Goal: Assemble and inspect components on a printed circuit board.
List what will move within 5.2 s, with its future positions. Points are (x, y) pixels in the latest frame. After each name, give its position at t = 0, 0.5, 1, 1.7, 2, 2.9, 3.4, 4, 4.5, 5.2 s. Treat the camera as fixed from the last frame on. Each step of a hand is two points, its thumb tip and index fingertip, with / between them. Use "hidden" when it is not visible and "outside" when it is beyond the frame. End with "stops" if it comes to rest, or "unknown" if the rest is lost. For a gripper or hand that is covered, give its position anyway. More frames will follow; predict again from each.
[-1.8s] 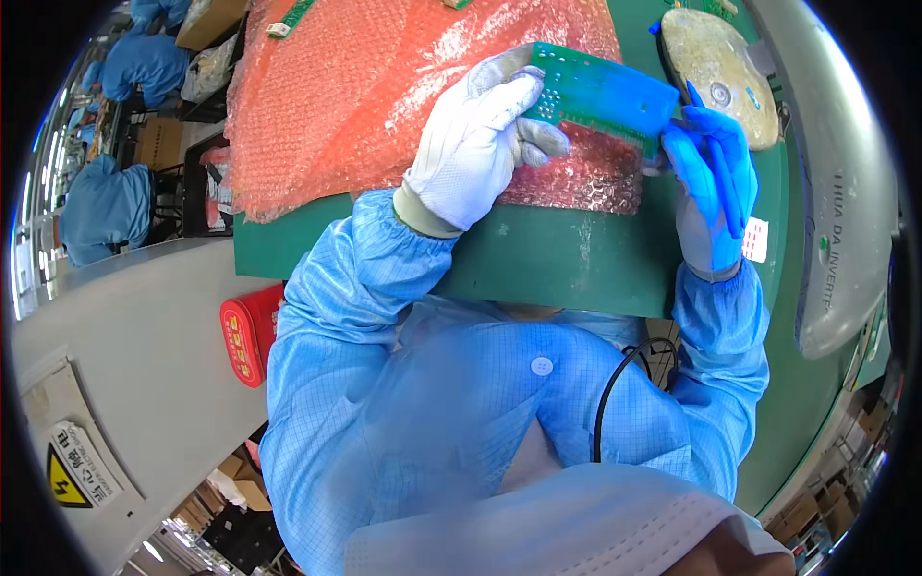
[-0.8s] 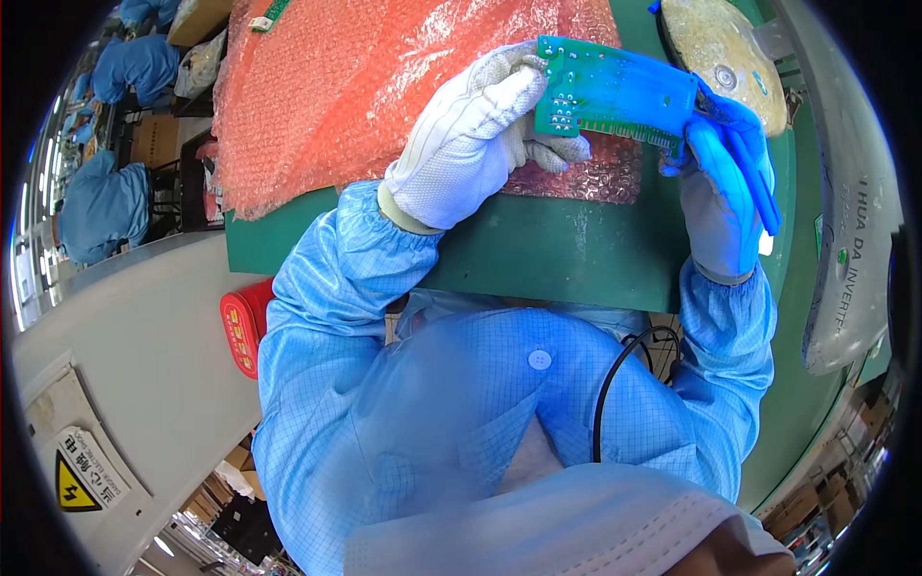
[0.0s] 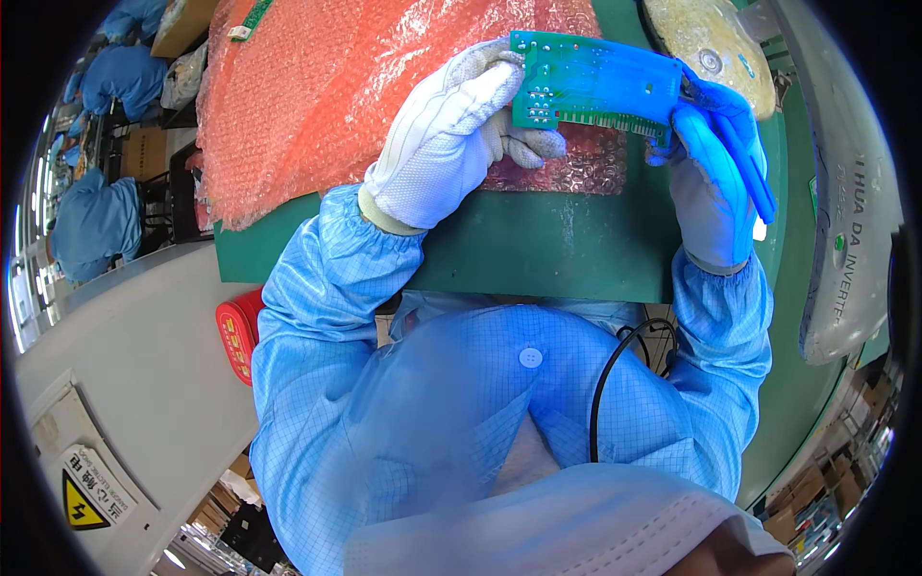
green circuit board with white connectors: (595, 84) (593, 83) (593, 85) (594, 89) (597, 92) (602, 133) (579, 135) (578, 131) (579, 137) (582, 99)
blue tweezers: (736, 147) (738, 150) (718, 148) (788, 186) (766, 203) (691, 227) (717, 139) (700, 133) (705, 135) (730, 147)
left hand: (501, 65)/(538, 56) (498, 68)/(536, 56) (504, 69)/(535, 57) (531, 94)/(531, 60) (535, 97)/(535, 60) (544, 145)/(585, 96) (552, 161)/(570, 96) (552, 175)/(537, 80) (531, 145)/(479, 47) (478, 83)/(523, 11)
right hand: (695, 122)/(692, 80) (693, 123)/(686, 84) (667, 124)/(680, 88) (780, 151)/(762, 95) (787, 186)/(753, 129) (681, 233)/(662, 187) (695, 107)/(679, 75) (675, 118)/(648, 82) (680, 123)/(660, 85) (692, 123)/(688, 78)

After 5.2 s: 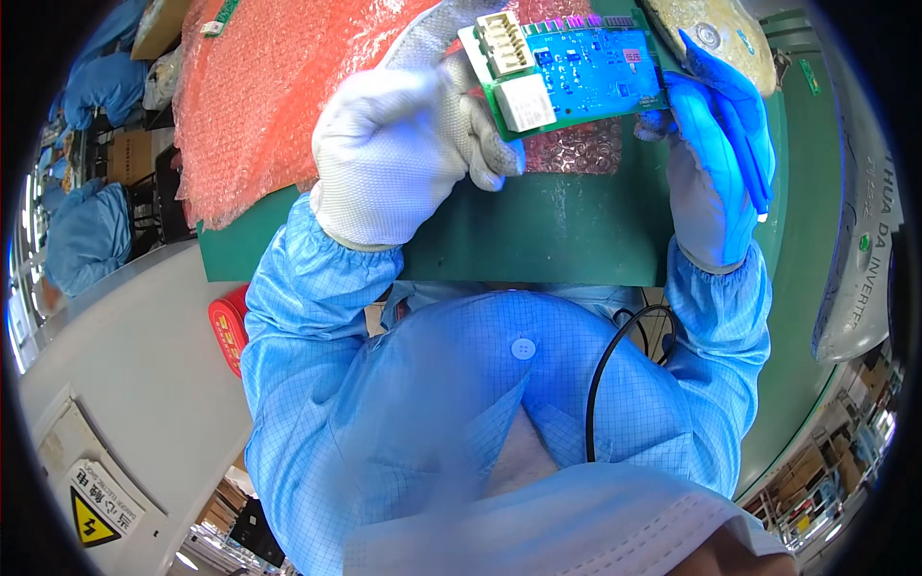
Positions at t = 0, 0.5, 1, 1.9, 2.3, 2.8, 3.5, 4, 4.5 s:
green circuit board with white connectors: (571, 72) (583, 83) (586, 91) (605, 114) (584, 114) hidden hidden (848, 395) (848, 395)
blue tweezers: (733, 125) (746, 174) (746, 181) (745, 130) (740, 121) (881, 258) (798, 281) (694, 148) (677, 33)
green circuit board with white connectors: (222, 16) (222, 16) (222, 16) (222, 16) (222, 16) (222, 16) outside (242, 6) (285, 48)
left hand: (448, 55)/outside (528, 126)/(494, 19) (532, 136)/(505, 30) (534, 137)/(568, 43) (500, 103)/(521, 13) (453, 122)/(464, 56) (232, 7)/(214, 6) unknown
right hand: (693, 99)/(686, 52) (722, 127)/(709, 76) (726, 132)/(694, 90) (706, 92)/(706, 49) (696, 86)/(692, 40) (872, 232)/(876, 218) (804, 249)/(822, 235) (654, 118)/(647, 85) (636, 29)/outside

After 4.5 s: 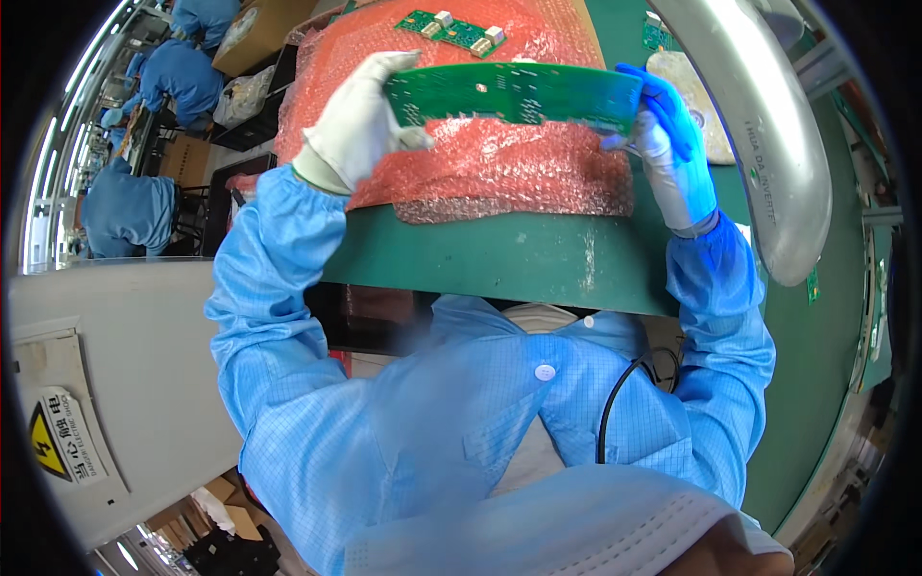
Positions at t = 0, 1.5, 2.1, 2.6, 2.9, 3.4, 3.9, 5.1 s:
blue tweezers: (660, 118) (693, 155) (691, 161) (692, 162) (692, 163) (696, 167) (731, 176) (697, 192)
green circuit board with white connectors: (576, 95) (599, 152) (599, 149) (588, 149) (593, 147) (595, 147) (596, 149) (591, 178)
green circuit board with white connectors: (447, 94) (521, 102) stops
left hand: (401, 52)/(420, 61) (524, 116)/(575, 134) (525, 110)/(577, 133) (525, 107)/(575, 128) (529, 110)/(577, 133) (530, 111)/(571, 129) (543, 127)/(564, 127) (580, 182)/(589, 140)
right hand: (635, 117)/(622, 77) (668, 144)/(647, 120) (661, 150)/(651, 120) (661, 150)/(651, 118) (662, 149)/(653, 119) (667, 153)/(662, 121) (740, 164)/(700, 123) (688, 167)/(666, 146)

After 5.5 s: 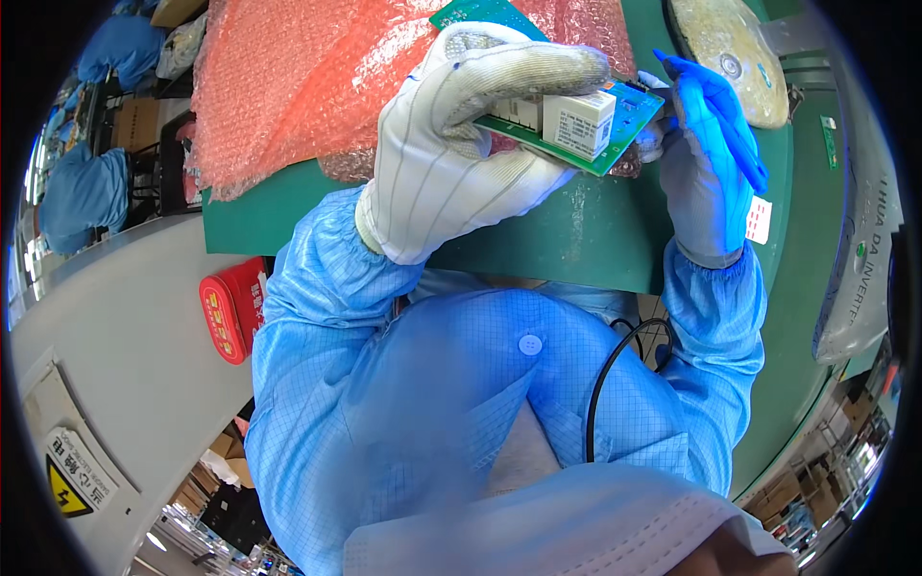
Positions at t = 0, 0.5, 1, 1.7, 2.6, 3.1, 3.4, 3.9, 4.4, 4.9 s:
blue tweezers: (719, 121) (715, 122) (726, 136) (757, 189) (745, 194) (795, 175) (790, 204) (799, 197) (649, 184) (649, 184)
green circuit board with white connectors: (576, 121) (580, 123) (578, 59) (586, 86) (587, 86) (641, 84) (690, 96) (673, 63) (659, 42) (661, 43)
left hand: (572, 156)/(574, 71) (566, 151)/(547, 58) (526, 67)/outside (545, 119)/(525, 26) (548, 119)/(524, 30) (629, 94)/(583, 11) (683, 96)/(637, 18) (639, 55)/(644, 10) (635, 32)/outside (618, 27)/outside
right hand: (689, 90)/(660, 63) (696, 101)/(676, 62) (686, 106)/(695, 67) (736, 140)/(727, 113) (713, 154)/(710, 125) (761, 124)/(737, 84) (745, 151)/(754, 123) (780, 141)/(768, 112) (688, 153)/(666, 111) (698, 123)/(704, 112)

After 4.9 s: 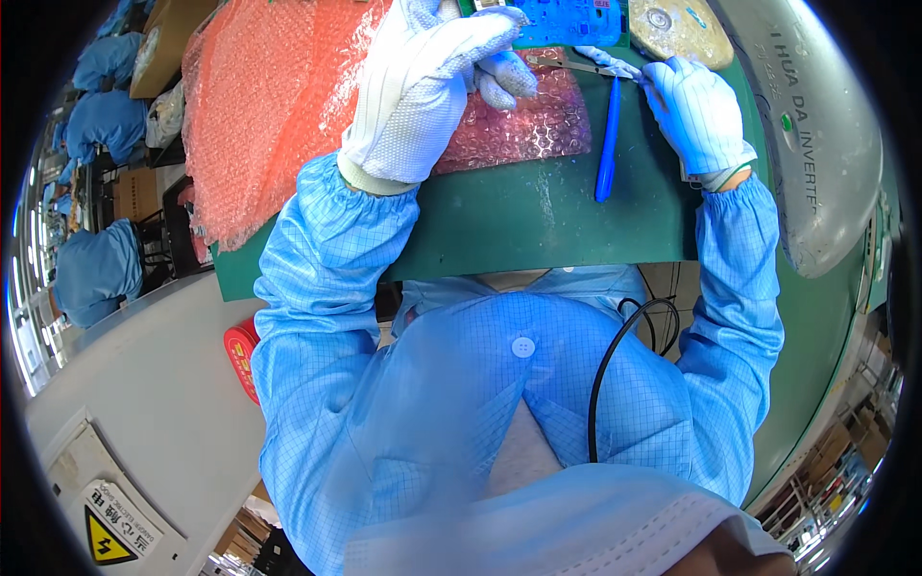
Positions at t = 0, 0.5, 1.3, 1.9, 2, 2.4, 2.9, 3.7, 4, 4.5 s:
green circuit board with white connectors: (553, 17) (402, 42) (309, 89) (313, 89) (318, 90) (323, 91) (326, 92) (331, 71) (360, 81) (515, 27)
thin brush wrapped with cloth: (619, 68) outside hidden hidden hidden hidden hidden hidden hidden outside
left hand: (499, 19)/outside (359, 81)/(354, 19) (283, 134)/(284, 87) (277, 121)/(276, 96) (281, 124)/(278, 98) (291, 126)/(282, 95) (292, 138)/(287, 96) (293, 108)/(297, 68) (324, 118)/(317, 77) (478, 51)/outside
right hand: (645, 83)/(648, 72) outside unknown

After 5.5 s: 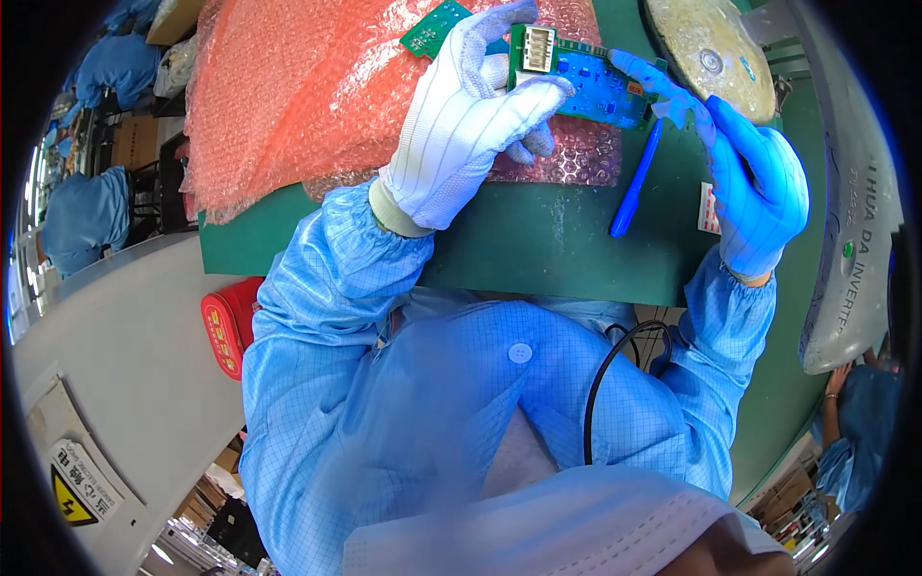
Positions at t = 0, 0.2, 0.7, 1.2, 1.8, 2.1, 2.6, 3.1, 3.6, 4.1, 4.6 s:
green circuit board with white connectors: (583, 81) (595, 84) (599, 93) (605, 101) (602, 91) (601, 92) (608, 96) (604, 93) (611, 98) (598, 85) (595, 93)
thin brush wrapped with cloth: (671, 95) (664, 92) (671, 102) (651, 97) (667, 95) (674, 97) (655, 96) (672, 100) (667, 98) (707, 95) (653, 89)
left hand: (563, 86)/(522, 23) (556, 147)/(557, 22) (563, 153)/(569, 31) (586, 128)/(559, 40) (586, 117)/(549, 24) (559, 164)/(567, 27) (565, 135)/(552, 34) (580, 106)/(537, 35) (565, 178)/(580, 30) (569, 100)/(518, 27) (585, 121)/(537, 32)
right hand: (713, 134)/(724, 101) (695, 131)/(709, 102) (690, 137)/(705, 109) (688, 134)/(700, 103) (690, 140)/(705, 105) (702, 139)/(713, 104) (687, 133)/(701, 104) (694, 136)/(711, 107) (688, 132)/(703, 105) (731, 137)/(732, 115) (703, 128)/(705, 104)

